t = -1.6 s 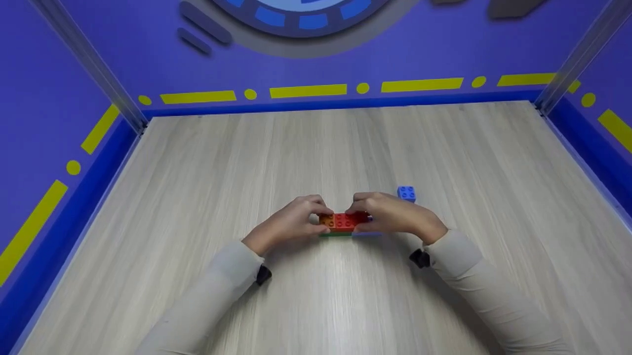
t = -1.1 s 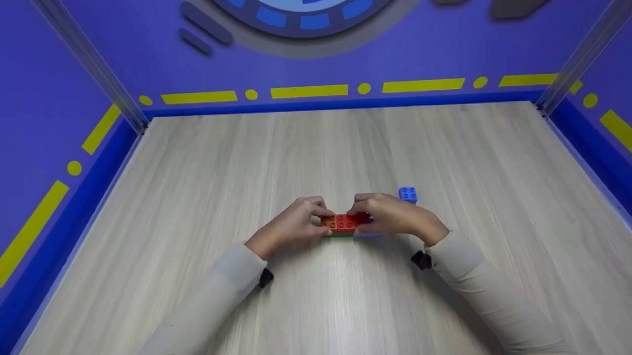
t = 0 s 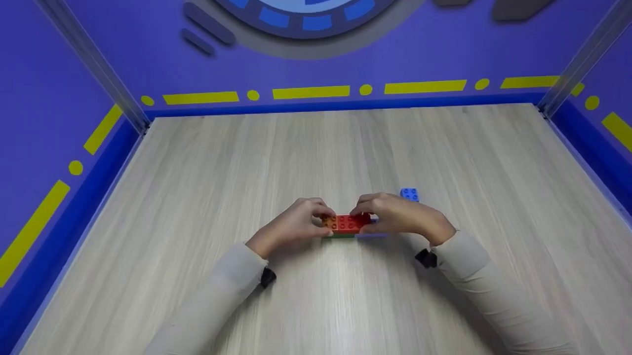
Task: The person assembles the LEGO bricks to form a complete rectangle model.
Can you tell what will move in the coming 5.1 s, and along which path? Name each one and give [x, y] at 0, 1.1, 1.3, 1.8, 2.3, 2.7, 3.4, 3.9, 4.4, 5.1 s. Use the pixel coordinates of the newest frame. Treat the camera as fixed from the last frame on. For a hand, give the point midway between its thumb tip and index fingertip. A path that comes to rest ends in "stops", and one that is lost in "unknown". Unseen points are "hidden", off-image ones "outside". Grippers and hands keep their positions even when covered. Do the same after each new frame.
small blue square brick: [409, 195] [409, 195] [409, 195] [410, 194] [408, 195] [409, 197] [408, 198] [408, 200] [403, 202] [392, 205]
right hand: [359, 230] [389, 205] [395, 202] [406, 199] [412, 199] [413, 201] [410, 203] [410, 205] [406, 206] [393, 211]

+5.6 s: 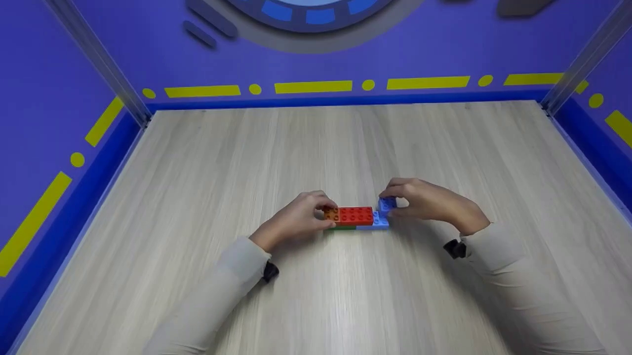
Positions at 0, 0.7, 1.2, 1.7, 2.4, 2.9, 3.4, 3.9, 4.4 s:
right hand: [389, 212] [383, 219] stops

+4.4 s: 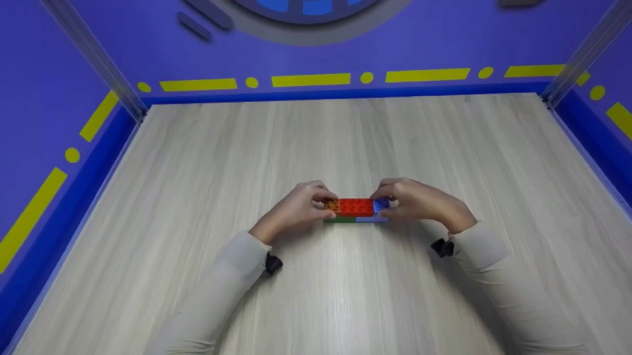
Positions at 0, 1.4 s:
small blue square brick: [381, 206] [379, 183]
red, orange, green and light blue brick assembly: [355, 210] [356, 187]
left hand: [341, 212] [336, 184]
right hand: [380, 214] [378, 185]

